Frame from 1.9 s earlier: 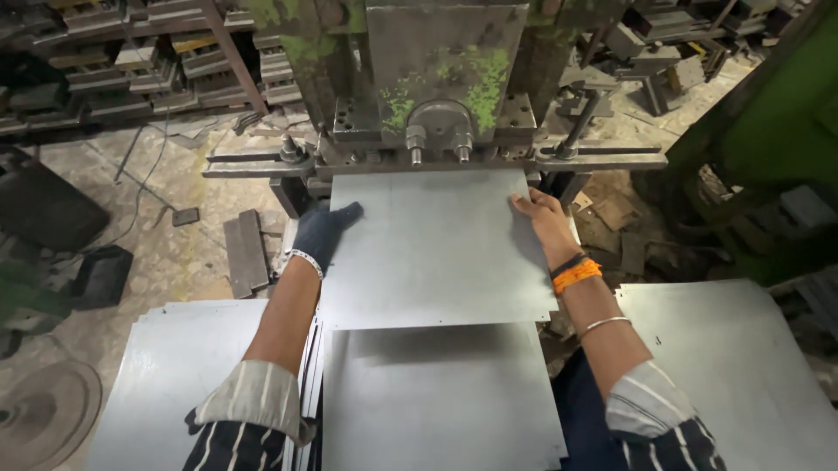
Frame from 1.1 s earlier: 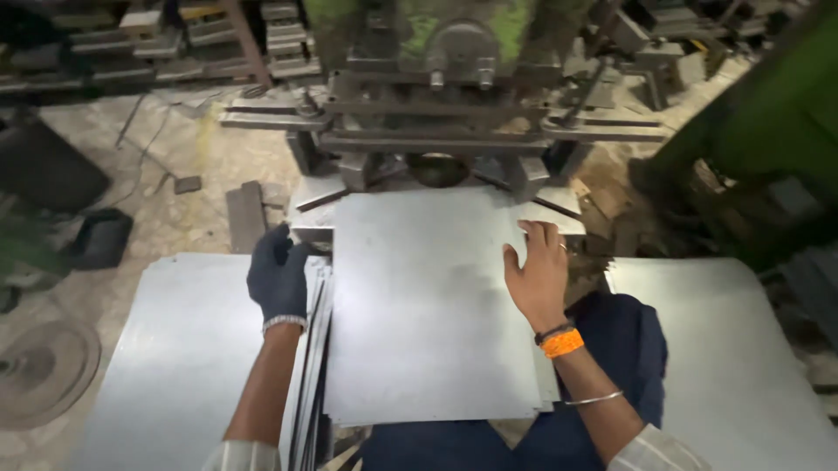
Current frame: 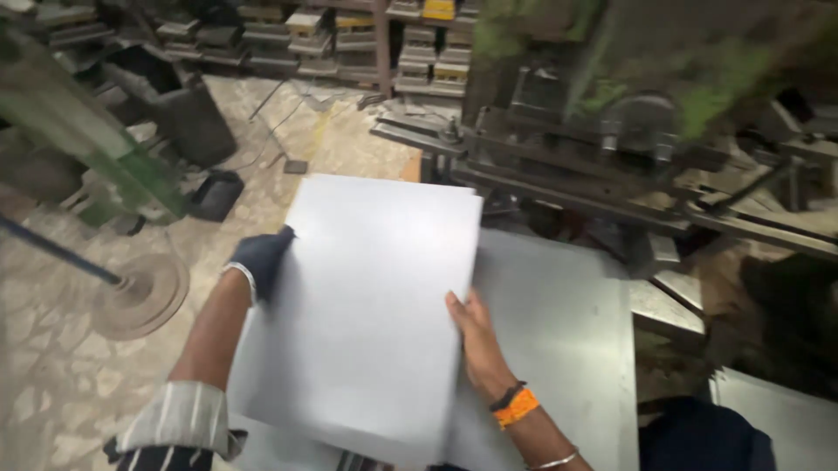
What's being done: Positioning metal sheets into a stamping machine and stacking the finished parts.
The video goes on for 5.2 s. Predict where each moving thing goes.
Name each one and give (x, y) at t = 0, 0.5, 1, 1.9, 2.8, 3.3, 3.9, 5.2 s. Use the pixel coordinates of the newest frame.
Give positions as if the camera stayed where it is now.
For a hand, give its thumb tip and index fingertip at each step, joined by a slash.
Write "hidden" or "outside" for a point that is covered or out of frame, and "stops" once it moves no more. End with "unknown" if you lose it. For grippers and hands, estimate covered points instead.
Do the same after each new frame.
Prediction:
grey metal sheet: (367, 314) (578, 298) (611, 251) (600, 255) (588, 366) (553, 359) (510, 338) (599, 396)
grey metal sheet: hidden (303, 330) (303, 330) (303, 330) (303, 330) (303, 330) (303, 330) (276, 341)
left hand: (284, 244)/(282, 236) (478, 268)/(468, 251) (514, 205)/(491, 205) (498, 204)/(480, 206) (471, 307)/(457, 285) (468, 294)/(438, 272) (446, 300)/(430, 282) (233, 270)/(207, 286)
right hand: (451, 298)/(448, 285) (654, 289)/(659, 272) (664, 231)/(665, 228) (655, 236)/(659, 241) (637, 340)/(646, 326) (554, 301)/(569, 271) (491, 304)/(505, 273) (369, 338)/(373, 308)

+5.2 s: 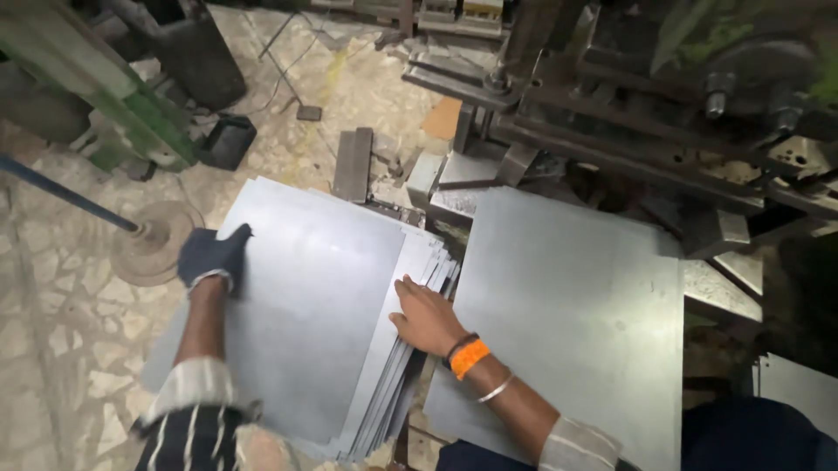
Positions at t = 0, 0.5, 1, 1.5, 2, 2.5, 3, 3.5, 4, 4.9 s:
grey metal sheet: (295, 314) (450, 316) (616, 262) (612, 234) (605, 240) (600, 241) (591, 294) (561, 326) stops
grey metal sheet: hidden (329, 289) (329, 289) (329, 289) (329, 289) (329, 289) (329, 289) (329, 289) (318, 309) (632, 290)
left hand: (248, 232)/(221, 246) (365, 249)/(364, 226) (559, 231)/(525, 212) (563, 182)/(533, 179) (569, 184)/(541, 180) (571, 177)/(543, 175) (558, 269)/(525, 238) (452, 252)/(440, 221) (259, 231)/(218, 241) (549, 239)/(515, 226)
right hand: (395, 318)/(400, 284) (572, 321)/(570, 313) (753, 277)/(750, 267) (749, 221)/(749, 231) (742, 225)/(740, 232) (744, 222)/(741, 229) (752, 319)/(753, 301) (660, 313)/(683, 286) (434, 295)/(427, 274) (731, 293)/(741, 270)

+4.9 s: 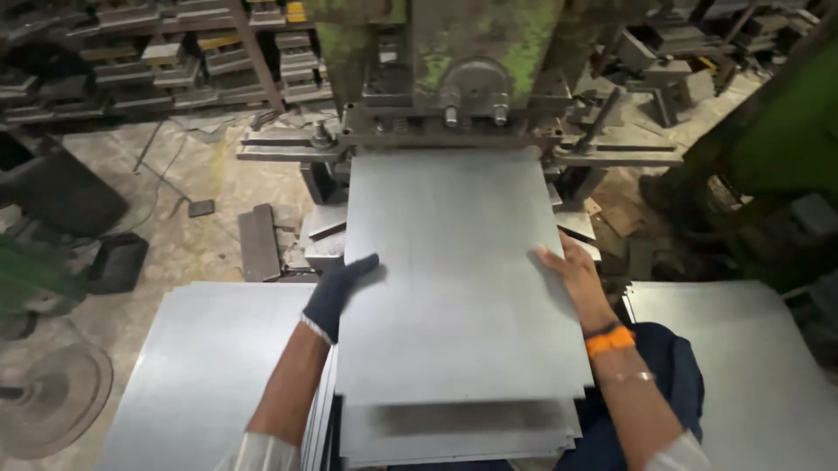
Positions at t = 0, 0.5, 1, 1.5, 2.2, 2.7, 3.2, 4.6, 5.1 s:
grey metal sheet: (458, 275) (458, 232) (461, 236) (465, 240) (440, 324) stops
grey metal sheet: (209, 373) (209, 373) (209, 373) (209, 373) (209, 373) (203, 407) (320, 337) (460, 227) (451, 228)
left hand: (389, 256)/(370, 254) (393, 201)/(374, 205) (393, 200)/(374, 203) (394, 212)/(375, 205) (298, 268)/(293, 258) (138, 349)/(101, 382) (214, 292)/(226, 308) (394, 192)/(379, 197) (391, 189)/(375, 195)
right hand: (535, 249)/(540, 229) (532, 196)/(533, 187) (536, 199)/(540, 198) (537, 208)/(540, 197) (506, 280)/(520, 245) (336, 337)/(322, 318) (415, 322)/(417, 298) (534, 196)/(536, 190) (532, 190)/(534, 190)

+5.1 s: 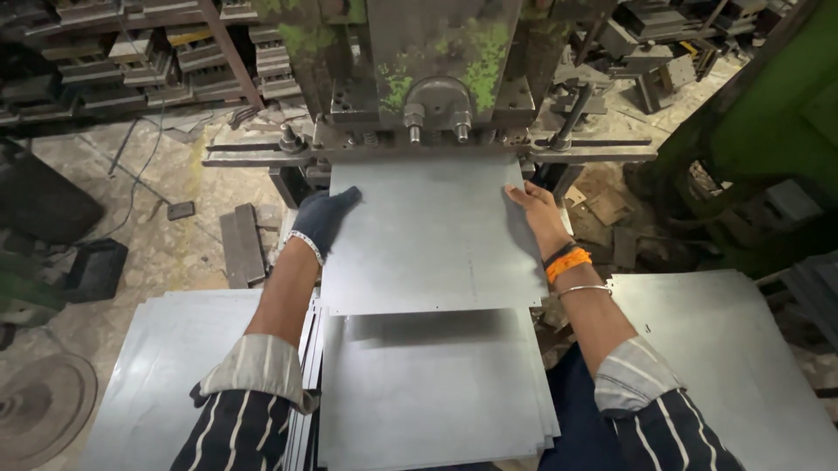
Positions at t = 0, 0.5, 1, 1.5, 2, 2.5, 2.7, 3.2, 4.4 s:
grey metal sheet: (429, 232) (429, 252) (419, 338) (431, 406) stops
grey metal sheet: (183, 373) (183, 373) (183, 373) (183, 373) (122, 416) (351, 319) (415, 288) (436, 243) (424, 237)
left hand: (362, 195)/(347, 200) (367, 220)/(346, 207) (312, 302)/(294, 278) (165, 343)/(111, 351) (63, 342)/(48, 386) (234, 317)/(246, 297) (347, 296)/(339, 284) (364, 213)/(345, 213) (343, 200)/(334, 199)
right hand: (513, 189)/(515, 188) (508, 219)/(512, 198) (505, 306)/(516, 278) (275, 354)/(265, 346) (264, 358)/(258, 336) (459, 298)/(470, 284) (507, 269)/(514, 249) (514, 203)/(521, 199) (505, 196)/(510, 193)

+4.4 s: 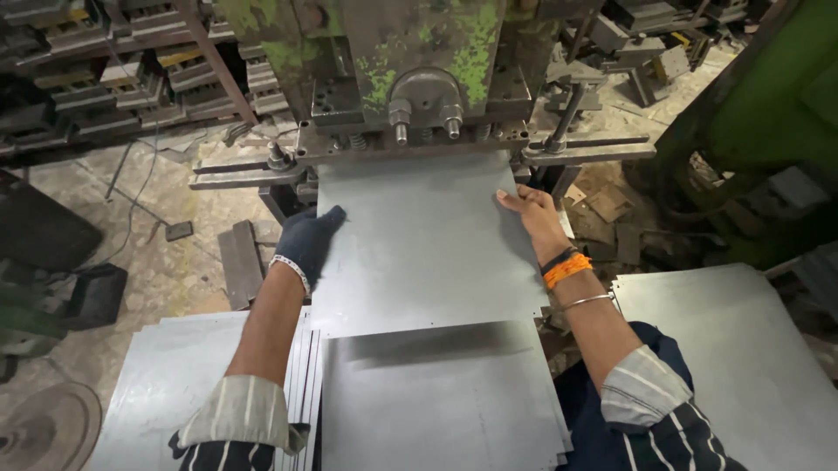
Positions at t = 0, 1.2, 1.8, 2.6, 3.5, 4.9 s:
grey metal sheet: (423, 242) (425, 239) (420, 249) (427, 370) (436, 383) (436, 383)
grey metal sheet: (183, 390) (183, 390) (183, 390) (183, 390) (185, 429) (434, 247)
left hand: (341, 210)/(331, 208) (346, 210)/(336, 213) (347, 209)/(337, 216) (344, 344)/(328, 317) (126, 376)/(60, 407) (361, 234)/(345, 230)
right hand: (502, 198)/(507, 194) (501, 196)/(510, 198) (497, 196)/(501, 194) (510, 319)/(515, 296) (263, 399)/(249, 370) (516, 216)/(519, 205)

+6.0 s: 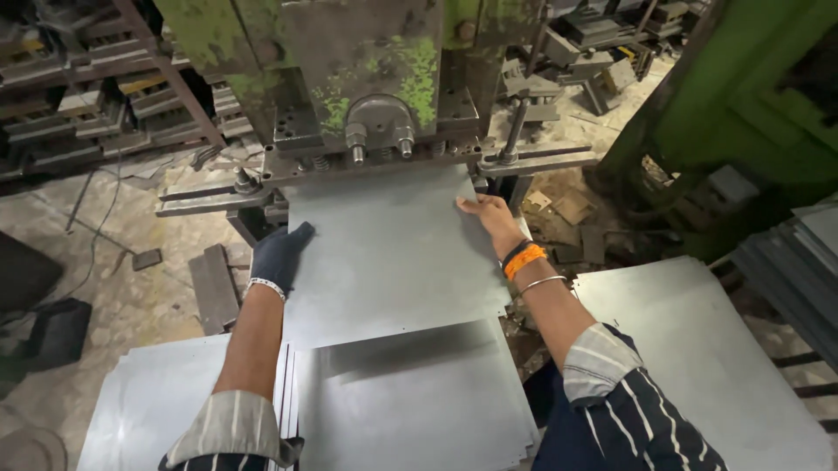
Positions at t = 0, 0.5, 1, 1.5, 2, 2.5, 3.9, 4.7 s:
grey metal sheet: (390, 255) (389, 264) (392, 379) (403, 382) (445, 398) (690, 371) (691, 388) (686, 390)
stack of punched metal sheets: (409, 403) (409, 403) (409, 403) (410, 387) (448, 399) (681, 377) (688, 389) (682, 394)
left hand: (316, 228)/(302, 234) (324, 227)/(303, 233) (306, 354)/(292, 331) (319, 339)/(293, 339) (353, 371)/(331, 369) (577, 329)/(539, 317) (641, 366)/(579, 340) (653, 378)/(583, 352)
right hand: (464, 204)/(469, 205) (463, 201)/(466, 200) (476, 310)/(476, 291) (473, 322)/(487, 307) (500, 347)/(503, 325) (743, 306)/(734, 296) (603, 292)/(617, 276) (733, 348)/(777, 369)

